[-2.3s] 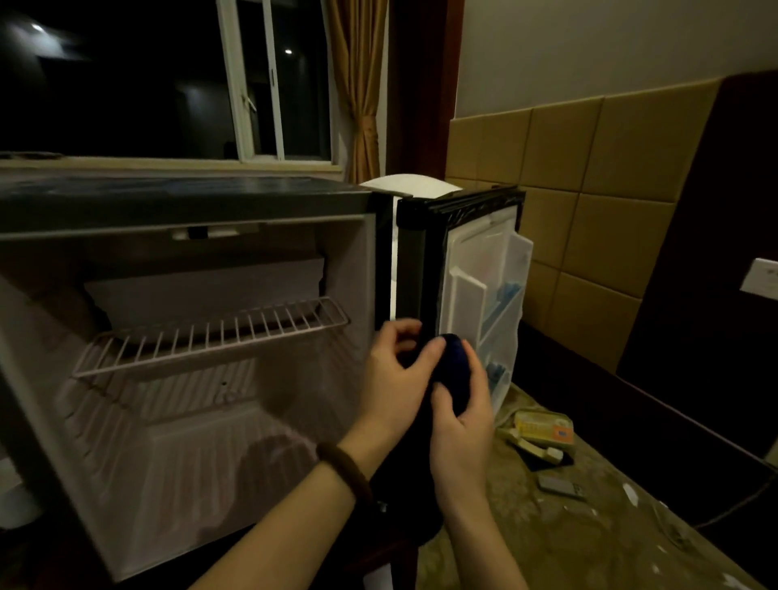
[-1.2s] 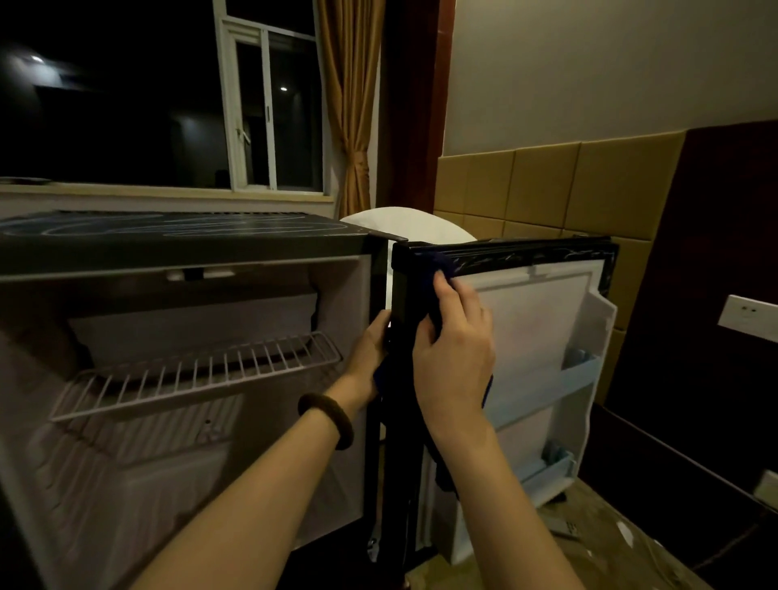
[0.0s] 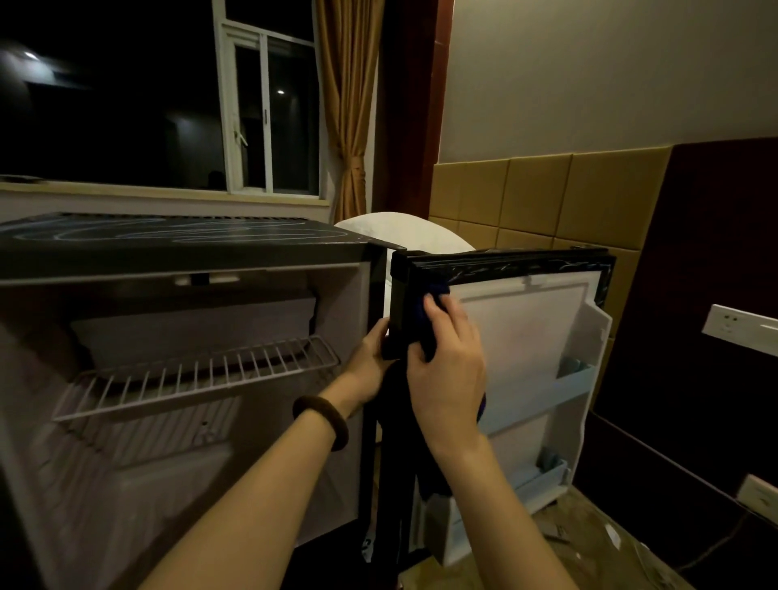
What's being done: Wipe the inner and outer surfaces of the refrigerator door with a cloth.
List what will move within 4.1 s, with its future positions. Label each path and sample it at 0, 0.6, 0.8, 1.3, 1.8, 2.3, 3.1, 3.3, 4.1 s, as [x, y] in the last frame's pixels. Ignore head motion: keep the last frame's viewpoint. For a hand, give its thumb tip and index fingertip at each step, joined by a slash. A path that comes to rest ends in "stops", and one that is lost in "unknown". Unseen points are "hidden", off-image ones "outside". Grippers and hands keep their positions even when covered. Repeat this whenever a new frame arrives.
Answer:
dark blue cloth: [425, 341] [422, 440] [432, 453] outside outside outside outside outside outside
mini refrigerator door: [504, 389] [500, 393] [505, 387] [503, 384] [505, 387] [506, 388] [509, 389] [514, 396] [545, 422]
left hand: [406, 335]/[413, 320] [390, 359]/[391, 350] [401, 367]/[399, 361] [402, 391]/[404, 379] [404, 437]/[394, 419] [412, 472]/[395, 429] [407, 477]/[397, 429] [406, 477]/[384, 428] [492, 465]/[496, 413]
right hand: [412, 347]/[424, 297] [410, 439]/[414, 383] [427, 447]/[425, 401] [417, 533]/[408, 478] [413, 565]/[402, 522] outside/[401, 552] outside/[400, 571] outside/[435, 530] [466, 563]/[449, 529]

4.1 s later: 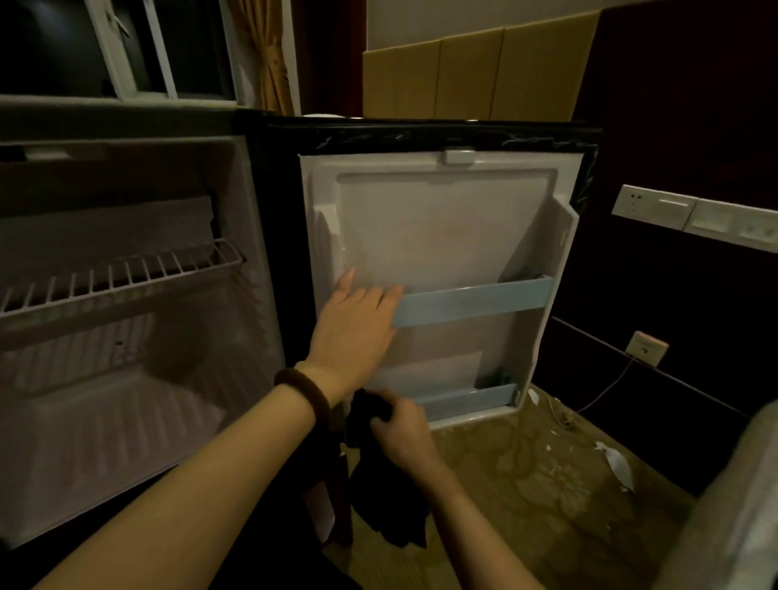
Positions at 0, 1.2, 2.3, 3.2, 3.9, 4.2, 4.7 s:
dark blue cloth: [383, 474] [368, 406] [470, 338] [324, 264] [340, 285] [423, 281] [435, 282]
mini refrigerator door: [438, 286] [448, 296] [440, 332] [458, 346] [457, 362] [440, 356] [441, 344]
left hand: [392, 331]/[394, 284] [380, 330]/[384, 314] [376, 332]/[376, 327] [349, 324]/[358, 324] [346, 328]/[354, 324] [348, 326]/[363, 324] [370, 329]/[379, 312]
right hand: [377, 416]/[365, 394] [373, 393]/[362, 360] [527, 297]/[522, 243] [300, 144]/[296, 125] [281, 190]/[266, 160] [478, 183]/[465, 151] [470, 178]/[464, 132]

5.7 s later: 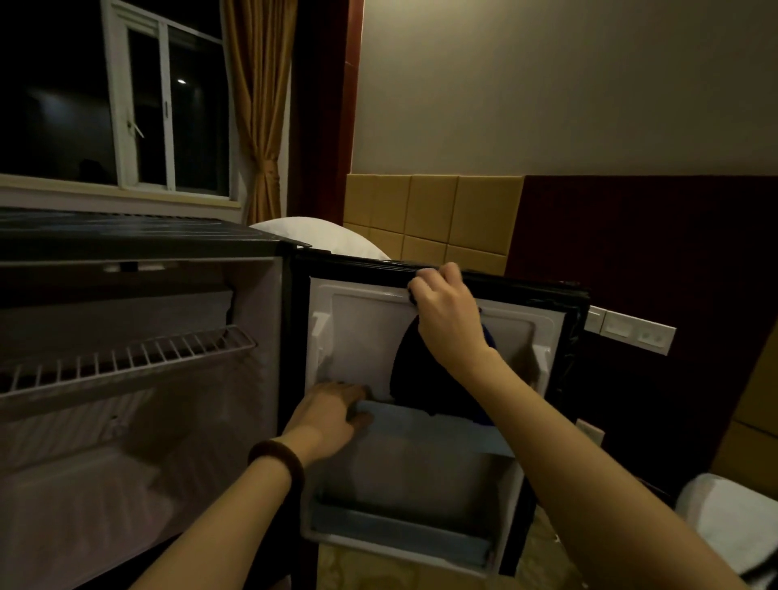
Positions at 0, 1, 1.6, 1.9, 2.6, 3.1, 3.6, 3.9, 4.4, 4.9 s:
dark blue cloth: [425, 371] [576, 407] [556, 418] [555, 482] [565, 475] outside outside outside outside outside
left hand: [373, 405]/[372, 393] [508, 430]/[507, 403] [502, 425]/[501, 422] [522, 435]/[506, 432] [524, 433]/[510, 427] [531, 447]/[504, 428] [526, 453]/[497, 429] [526, 444]/[497, 428] [524, 445]/[496, 428] [530, 472]/[492, 447]
right hand: [426, 304]/[418, 299] [592, 303]/[587, 280] [554, 326]/[544, 308] [562, 411]/[558, 384] [570, 388]/[564, 370] [515, 569]/[515, 538] [530, 559]/[521, 528] outside/[496, 585] outside outside

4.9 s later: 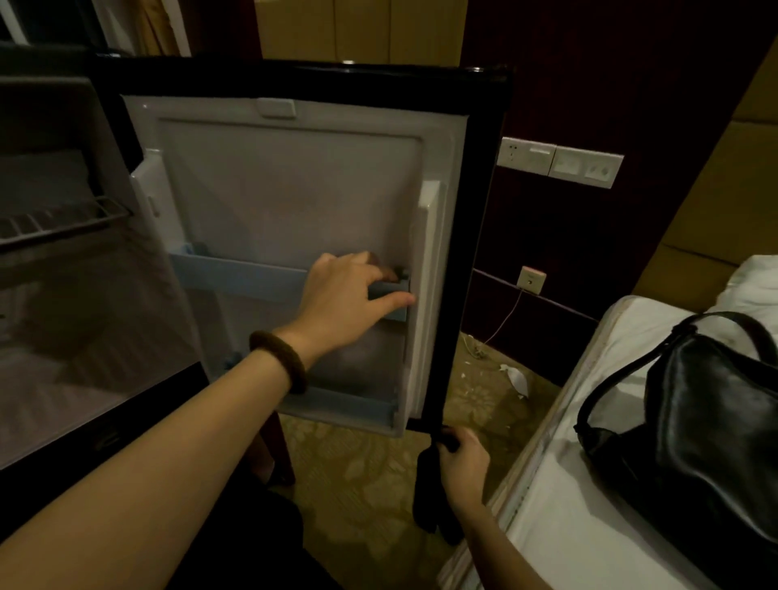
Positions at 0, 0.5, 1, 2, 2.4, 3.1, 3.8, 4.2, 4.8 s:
dark blue cloth: [433, 489] [413, 411] [406, 496] [382, 475] [320, 418] [240, 442] [449, 488] [399, 275] [269, 99]
mini refrigerator door: [304, 262] [293, 278] [299, 277] [317, 245] [324, 235] [319, 252] [257, 319] [234, 288] [166, 235]
left hand: [418, 290]/[395, 279] [402, 308]/[382, 289] [404, 294]/[383, 276] [345, 255]/[367, 244] [304, 244]/[330, 226] [307, 266]/[308, 258] [375, 353]/[344, 325] [339, 289]/[338, 282] [246, 316]/[248, 299]
right hand: [443, 441]/[439, 429] [433, 342]/[440, 313] [401, 446]/[399, 427] [399, 435]/[397, 400] [328, 404]/[327, 383] [245, 400]/[244, 391] [505, 337]/[529, 300] [431, 47]/[447, 19] outside

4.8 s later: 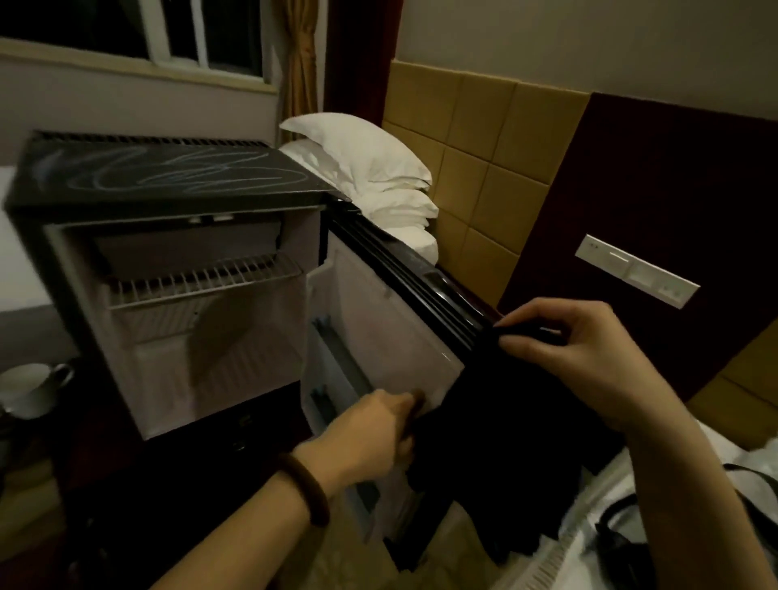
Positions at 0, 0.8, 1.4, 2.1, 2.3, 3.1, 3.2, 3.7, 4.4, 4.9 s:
dark blue cloth: [511, 438] [329, 320] [297, 309] [349, 271] [348, 287] [282, 415] [262, 424] [247, 460] [284, 503] [255, 564]
mini refrigerator door: [383, 365] [236, 460] [203, 417] [220, 381] [220, 387] [216, 496] [216, 500] [216, 496] [243, 495] [262, 488]
left hand: [420, 426]/[417, 411] [226, 360]/[229, 319] [168, 347]/[156, 298] [166, 359]/[165, 301] [189, 368]/[180, 309] [200, 403]/[182, 317] [190, 398]/[181, 315] [189, 394]/[176, 313] [237, 399]/[205, 315] [210, 419]/[224, 384]
right hand: [496, 340]/[489, 327] [304, 210]/[298, 198] [267, 232]/[252, 229] [329, 202]/[324, 201] [327, 208]/[321, 213] [213, 295]/[199, 302] [213, 294]/[190, 310] [174, 356]/[151, 338] [274, 413]/[261, 392] [219, 439]/[227, 390]

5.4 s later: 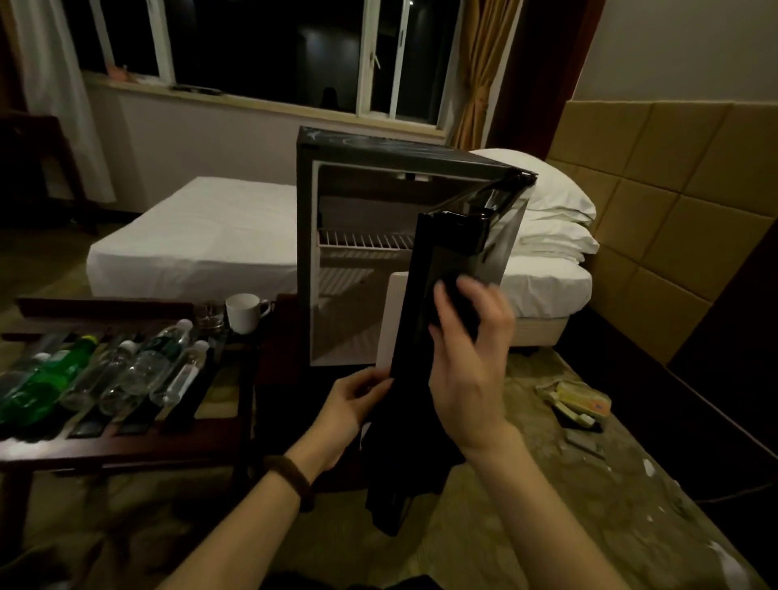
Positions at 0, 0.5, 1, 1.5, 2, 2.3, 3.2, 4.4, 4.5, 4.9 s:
dark blue cloth: [425, 408] [372, 448] [332, 463] [321, 432] [291, 420] [296, 393] [304, 449] [374, 409] [381, 408] [397, 349]
mini refrigerator door: [432, 347] [428, 307] [403, 290] [397, 278] [390, 283] [398, 271] [381, 266] [408, 268] stops
left hand: [391, 379]/[406, 375] [342, 373]/[359, 359] [312, 374]/[333, 378] [345, 453]/[298, 396] [289, 404]/[268, 384] [306, 384]/[285, 362] [298, 413]/[295, 402] [382, 363]/[389, 352] [375, 339]/[373, 331] [333, 261]/[306, 258]
right hand: [439, 313]/[440, 276] [366, 376]/[363, 353] [334, 418]/[328, 399] [331, 386]/[342, 359] [354, 259]/[379, 225] [300, 316]/[294, 282] [305, 304]/[308, 283] [397, 367]/[376, 362] [391, 354]/[380, 354] [430, 300]/[445, 295]

